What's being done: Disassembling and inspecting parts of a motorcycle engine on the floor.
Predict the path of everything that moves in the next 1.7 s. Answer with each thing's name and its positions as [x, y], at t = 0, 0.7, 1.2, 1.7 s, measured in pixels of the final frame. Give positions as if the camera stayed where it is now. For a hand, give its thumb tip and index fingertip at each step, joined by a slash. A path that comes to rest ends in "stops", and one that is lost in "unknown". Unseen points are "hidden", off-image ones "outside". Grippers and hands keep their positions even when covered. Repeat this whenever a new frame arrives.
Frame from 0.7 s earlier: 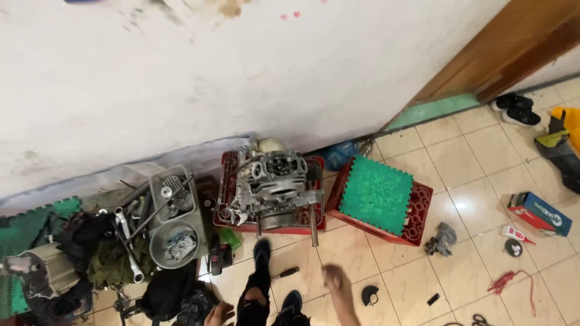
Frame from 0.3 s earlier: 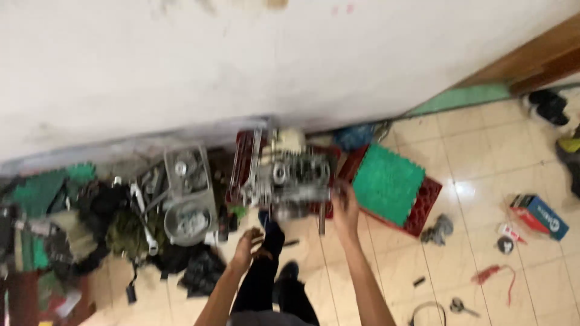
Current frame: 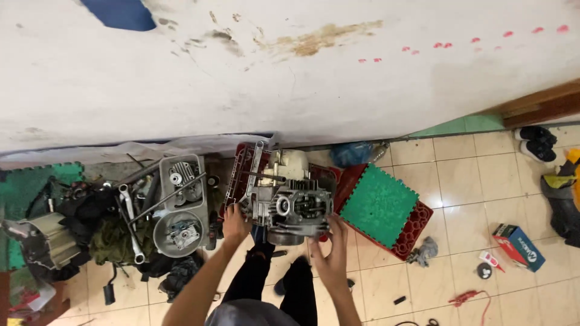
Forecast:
slim dark metal socket wrench: [237, 177] [243, 153] [208, 165] [181, 227]
left hand: [251, 218]/[238, 202] [254, 177]/[261, 166] [231, 191]/[231, 182] [176, 205]/[176, 205]
right hand: [312, 238]/[327, 218] [321, 237]/[332, 216] [329, 234]/[341, 216] [332, 231]/[343, 212]

